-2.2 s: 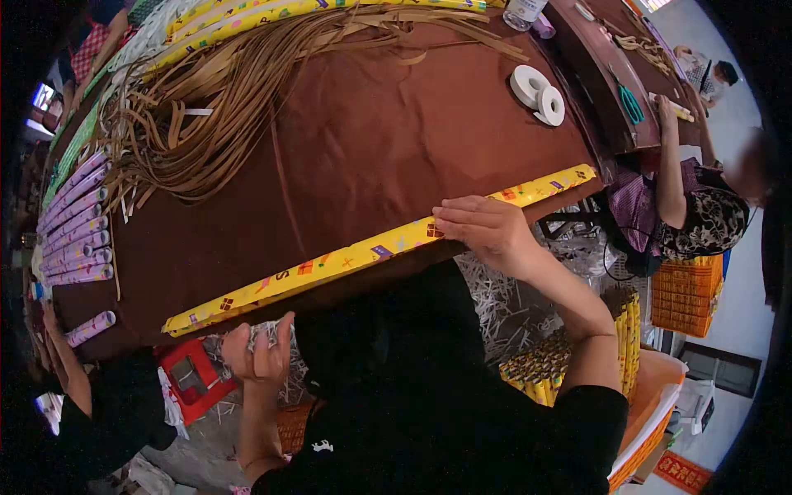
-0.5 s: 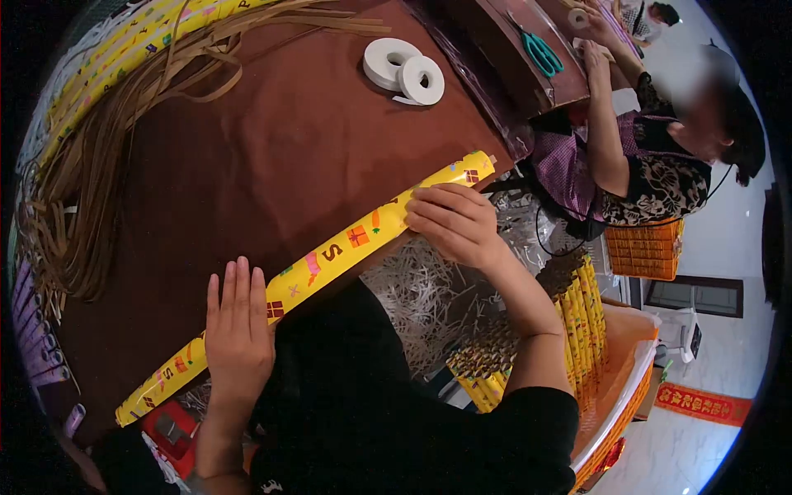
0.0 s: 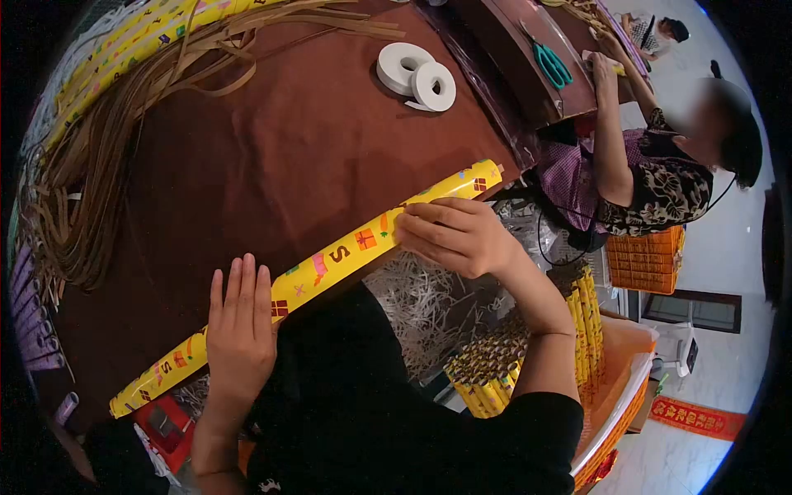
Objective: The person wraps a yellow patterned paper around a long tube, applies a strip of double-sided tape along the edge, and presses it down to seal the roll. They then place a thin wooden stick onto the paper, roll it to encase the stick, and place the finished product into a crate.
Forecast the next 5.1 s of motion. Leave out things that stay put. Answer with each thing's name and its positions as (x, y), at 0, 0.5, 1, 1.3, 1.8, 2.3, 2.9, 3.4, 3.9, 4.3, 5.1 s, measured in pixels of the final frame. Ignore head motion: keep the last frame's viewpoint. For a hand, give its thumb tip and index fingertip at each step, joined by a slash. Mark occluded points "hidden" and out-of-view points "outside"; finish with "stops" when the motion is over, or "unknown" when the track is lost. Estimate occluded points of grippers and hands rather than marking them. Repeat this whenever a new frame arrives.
right hand: (415, 236)/(404, 232) (411, 239)/(410, 223) (531, 184)/(532, 179) (516, 181)/(514, 179) (501, 169)/(496, 175) (507, 168)/(500, 174) (498, 178)/(500, 195) (384, 252)/(398, 213) (277, 347)/(263, 280) (373, 283)/(373, 218) (349, 341)/(344, 254)

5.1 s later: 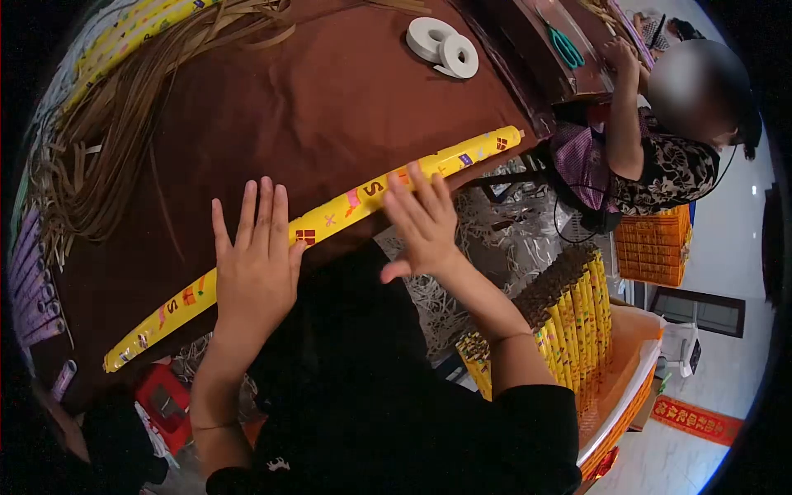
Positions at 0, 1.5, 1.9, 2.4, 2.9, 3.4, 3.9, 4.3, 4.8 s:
long tube wrapped in yellow patterned paper: (343, 209) (356, 201) (341, 210) (340, 209) (339, 210) (345, 205) (271, 244) (250, 258) (234, 257)
right hand: (377, 282)/(378, 191) (412, 247)/(427, 161) (366, 263)/(374, 191) (471, 198)/(506, 140) (335, 277)/(341, 210) (479, 177)/(498, 128) (349, 210)/(378, 155) (315, 223)/(349, 158) (311, 234)/(306, 169)

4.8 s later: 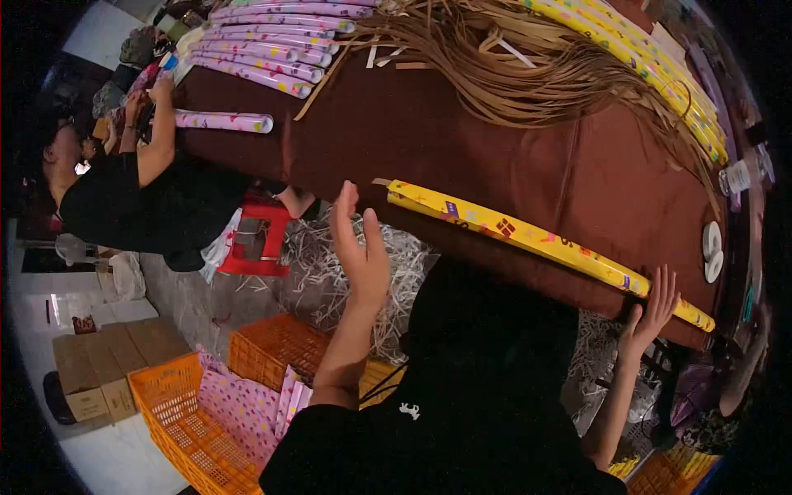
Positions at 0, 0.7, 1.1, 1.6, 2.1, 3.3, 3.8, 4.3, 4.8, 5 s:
left hand: (368, 210)/(346, 182) (411, 217)/(377, 187) (407, 209)/(375, 181) (409, 206)/(393, 179) (403, 202)/(390, 180) (401, 202)/(390, 185) (394, 201)/(385, 186) (403, 200)/(392, 187) (398, 202)/(387, 185) (397, 201)/(386, 184)
right hand: (638, 300)/(659, 266) (453, 231)/(448, 205) (435, 244)/(439, 211) (435, 272)/(454, 220) (503, 294)/(536, 249) (568, 267)/(594, 236) (555, 298)/(590, 258) (589, 269)/(627, 243) (592, 279)/(639, 244) (592, 280)/(637, 249)

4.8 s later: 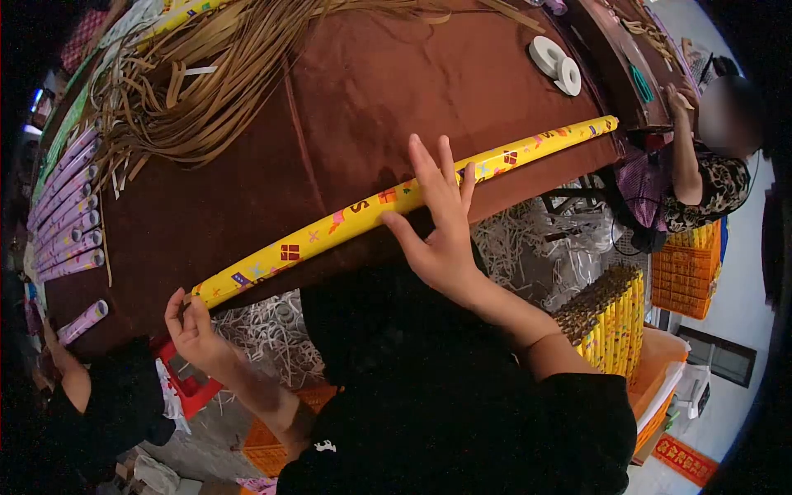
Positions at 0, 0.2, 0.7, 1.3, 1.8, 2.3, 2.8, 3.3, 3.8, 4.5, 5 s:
long tube wrapped in yellow patterned paper: (365, 217) (364, 217) (382, 210) (421, 192) (417, 190) (365, 214) (370, 209) (363, 211) (395, 199) (438, 185) (429, 186)
left hand: (194, 298)/(180, 291) (192, 298)/(179, 290) (190, 294)/(178, 284) (179, 288)/(167, 280) (191, 288)/(173, 275) (173, 306)/(159, 296) (316, 262)/(270, 221) (217, 310)/(183, 283) (261, 266)/(213, 235) (287, 237)/(260, 200) (286, 235)/(262, 199)
right hand: (395, 219)/(412, 144) (398, 218)/(415, 150) (440, 229)/(459, 167) (442, 241)/(452, 163) (609, 141)/(616, 117) (584, 144)/(574, 117) (583, 145)/(573, 118) (585, 143)/(573, 118) (566, 137)/(569, 121) (473, 195)/(471, 173) (463, 192)/(456, 175)

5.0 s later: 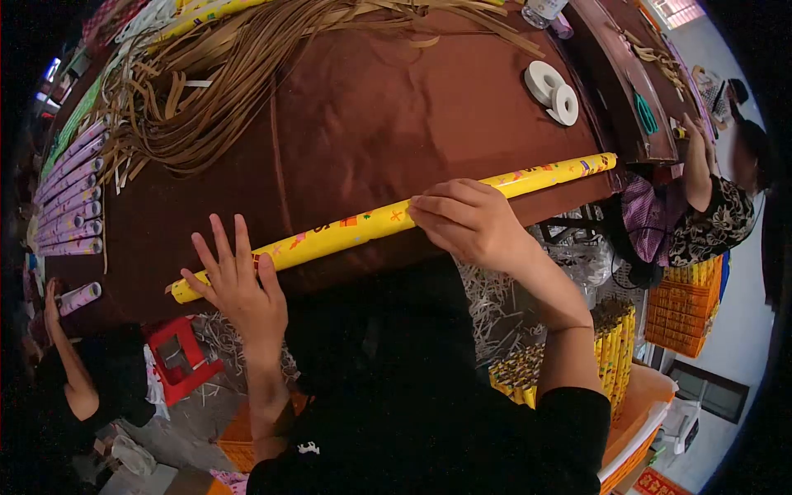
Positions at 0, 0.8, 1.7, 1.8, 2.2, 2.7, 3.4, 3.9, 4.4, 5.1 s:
right hand: (425, 227)/(417, 211) (416, 217)/(413, 211) (405, 220)/(406, 204) (398, 223)/(402, 205) (395, 228)/(398, 211) (411, 226)/(400, 207) (437, 218)/(408, 208) (436, 219)/(423, 193) (450, 212)/(433, 194) (416, 216)/(441, 203)

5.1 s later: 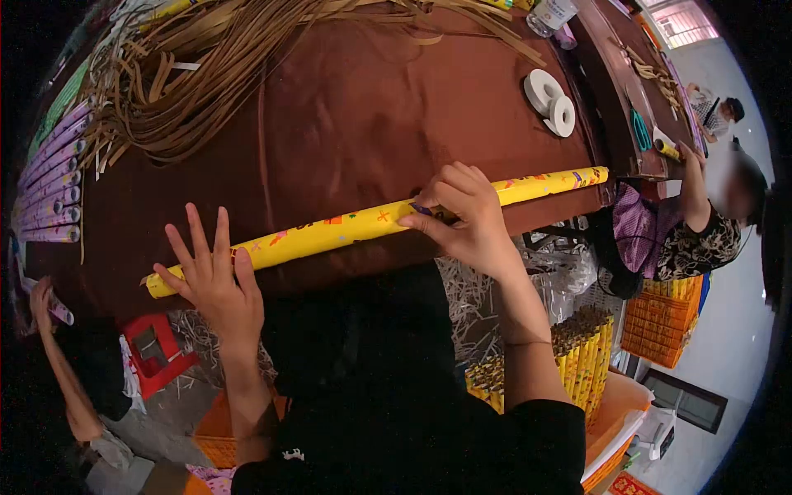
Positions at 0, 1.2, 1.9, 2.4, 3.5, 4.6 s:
long tube wrapped in yellow patterned paper: (370, 224) (392, 219) (397, 217) (382, 221) (384, 220) (445, 207)
right hand: (405, 221)/(432, 209) (457, 253)/(480, 199) (419, 232)/(420, 218) (404, 229)/(400, 219) (411, 229)/(412, 218) (563, 194)/(597, 166)

